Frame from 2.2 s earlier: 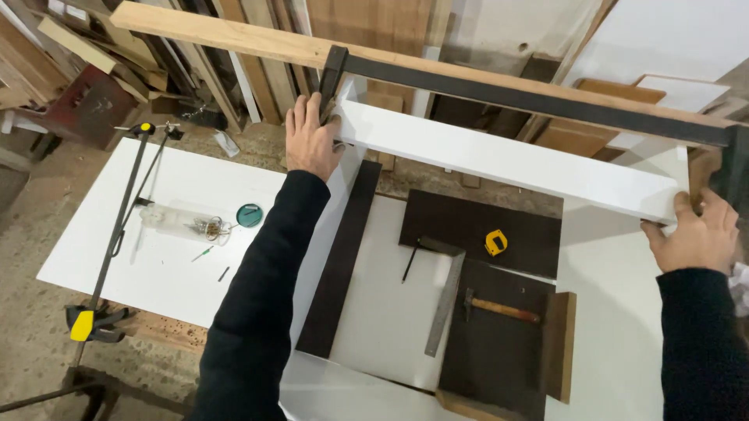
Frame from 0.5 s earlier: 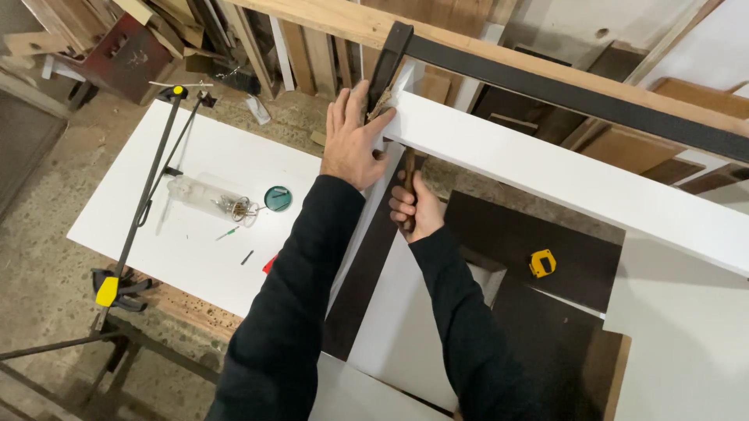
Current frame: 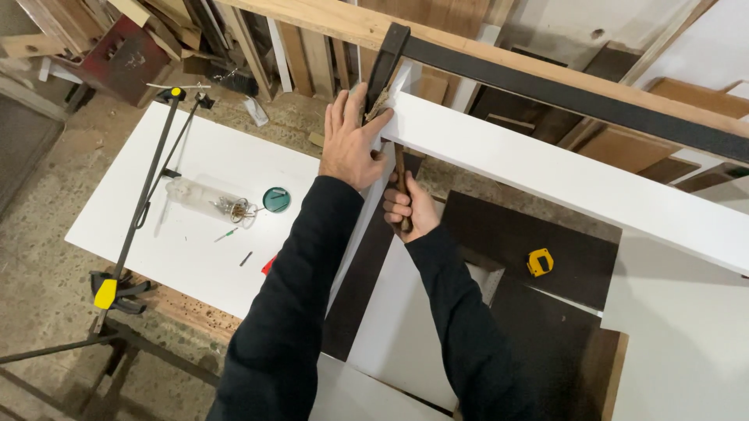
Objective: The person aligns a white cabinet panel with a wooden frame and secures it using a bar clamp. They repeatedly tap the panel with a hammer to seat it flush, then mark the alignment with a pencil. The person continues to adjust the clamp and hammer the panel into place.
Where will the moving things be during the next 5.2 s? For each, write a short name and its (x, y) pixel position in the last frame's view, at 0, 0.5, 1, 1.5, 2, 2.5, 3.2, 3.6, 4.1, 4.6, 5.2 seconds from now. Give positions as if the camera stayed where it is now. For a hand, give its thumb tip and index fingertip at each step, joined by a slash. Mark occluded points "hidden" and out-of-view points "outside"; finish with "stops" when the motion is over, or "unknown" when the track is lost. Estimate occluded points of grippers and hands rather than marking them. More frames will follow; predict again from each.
hammer with wooden handle: (401, 180) (399, 178) (403, 179) (437, 224) (426, 110) (425, 110) (426, 111) (415, 75) (396, 86) (435, 84) (430, 103)
right hand: (409, 172)/(397, 182) (408, 173)/(395, 183) (410, 177)/(397, 187) (430, 239)/(432, 253) (426, 131)/(441, 117) (423, 125)/(439, 115) (426, 128)/(440, 119) (415, 94)/(429, 92) (400, 103)/(413, 97) (438, 102)/(452, 93) (434, 115)/(449, 107)

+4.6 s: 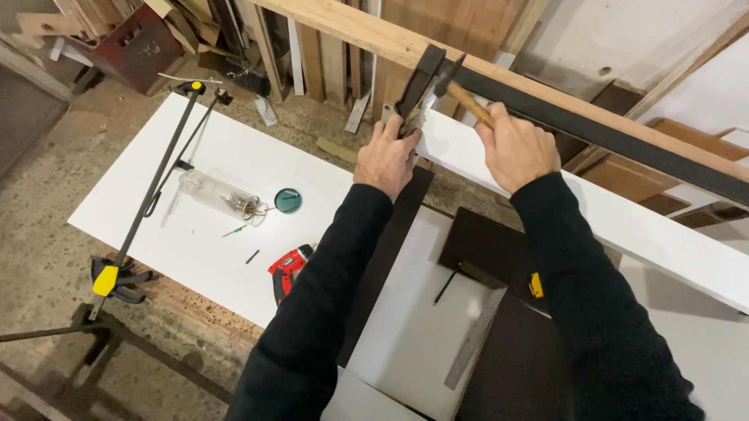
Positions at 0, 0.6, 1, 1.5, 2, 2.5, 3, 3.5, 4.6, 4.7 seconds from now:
hammer with wooden handle: (476, 108) (468, 125) (470, 117) (442, 98) (435, 107) (457, 100) (467, 124) (452, 123) (442, 247) (459, 246)
right hand: (476, 125)/(488, 118) (468, 136)/(483, 130) (469, 135)/(486, 132) (446, 112)/(446, 107) (439, 118)/(450, 116) (456, 118)/(466, 111) (469, 141)/(483, 133) (453, 135)/(451, 133) (437, 254)/(442, 262) (457, 261)/(463, 258)

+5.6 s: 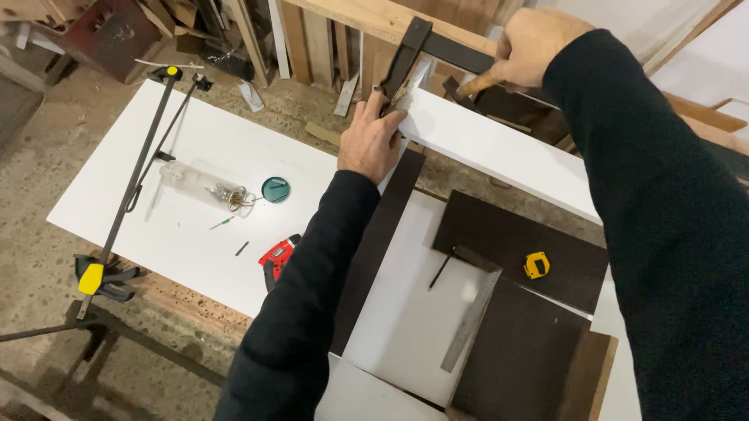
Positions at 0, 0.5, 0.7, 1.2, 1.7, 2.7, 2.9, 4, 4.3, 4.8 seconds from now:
hammer with wooden handle: (482, 82) (471, 51) (470, 50) (465, 50) (466, 53) (470, 54) (466, 57) (468, 57) (465, 59) (479, 55)
left hand: (395, 138)/(405, 114) (396, 139)/(406, 114) (395, 141)/(407, 115) (395, 138)/(406, 115) (396, 138)/(406, 115) (395, 138)/(405, 115) (395, 140)/(405, 116) (393, 145)/(405, 110) (394, 141)/(406, 111) (398, 154)/(411, 108)
right hand: (499, 78)/(513, 75) (480, 33)/(495, 24) (477, 20)/(490, 21) (468, 28)/(484, 16) (474, 30)/(482, 22) (479, 27)/(485, 26) (474, 27)/(479, 25) (479, 27)/(487, 29) (471, 35)/(476, 38) (484, 29)/(488, 31)

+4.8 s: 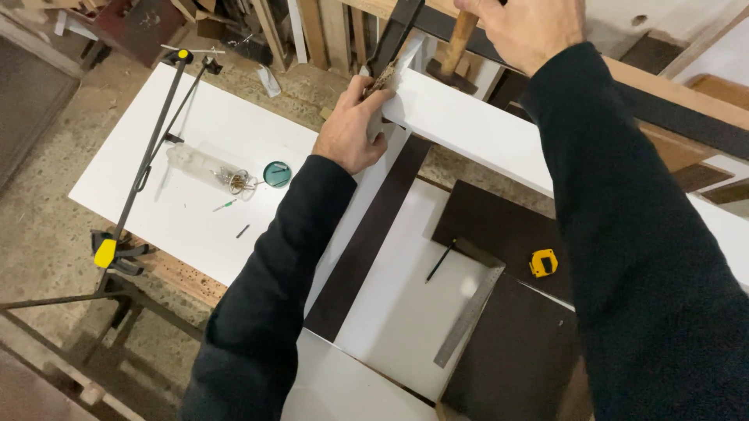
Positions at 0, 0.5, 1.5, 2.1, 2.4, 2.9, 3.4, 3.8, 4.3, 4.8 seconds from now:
hammer with wooden handle: (461, 33) (466, 25) (471, 25) outside outside outside outside outside outside outside
left hand: (380, 142)/(391, 93) (368, 142)/(388, 91) (375, 141)/(393, 92) (406, 149)/(410, 130) (602, 294)/(589, 269) outside/(741, 283) outside outside outside outside
right hand: (463, 3)/(472, 6) outside/(492, 9) (476, 1)/(482, 3) outside outside outside outside outside outside outside

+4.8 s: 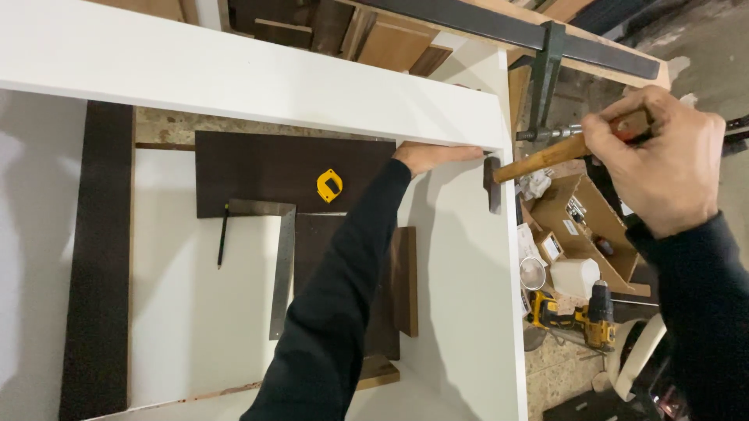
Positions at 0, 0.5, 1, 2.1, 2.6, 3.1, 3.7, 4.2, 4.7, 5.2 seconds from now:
hammer with wooden handle: (552, 156) (546, 161) (546, 172) hidden hidden (469, 255) (381, 307) (397, 311) stops
left hand: (476, 156)/(477, 134) (475, 155)/(474, 131) (475, 155)/(477, 132) (479, 176)/(483, 145) (423, 208)/(414, 143) (309, 298)/(331, 253) outside/(345, 370) outside/(330, 353) (454, 191)/(493, 149) (467, 167)/(494, 114)
right hand: (588, 121)/(607, 124) (583, 124)/(603, 123) (577, 141)/(598, 141) unknown

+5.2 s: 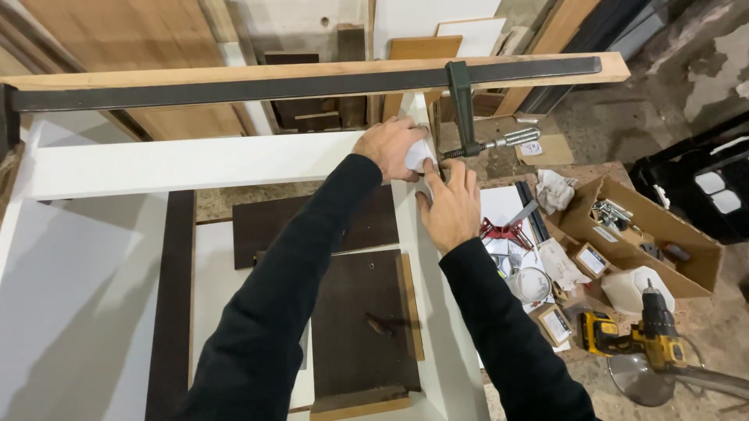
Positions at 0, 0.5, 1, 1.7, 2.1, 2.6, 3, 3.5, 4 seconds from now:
hammer with wooden handle: (387, 324) (387, 324) (371, 297) (227, 235) (162, 211) (154, 263) (48, 188) (6, 165) (77, 217)
left hand: (413, 182)/(423, 134) (415, 181)/(425, 130) (317, 250)/(324, 196) (27, 283)/outside (63, 200)/(20, 146) (34, 188)/(25, 153) (23, 177)/(27, 172) (24, 185)/(22, 182) (30, 190)/(23, 182)
right hand: (418, 198)/(428, 160) (417, 196)/(425, 174) (359, 325)/(368, 302) (237, 235)/(248, 234) (179, 227)/(189, 220) (164, 275)/(175, 265) (90, 218)/(84, 177) (71, 190)/(41, 154) (107, 242)/(107, 209)

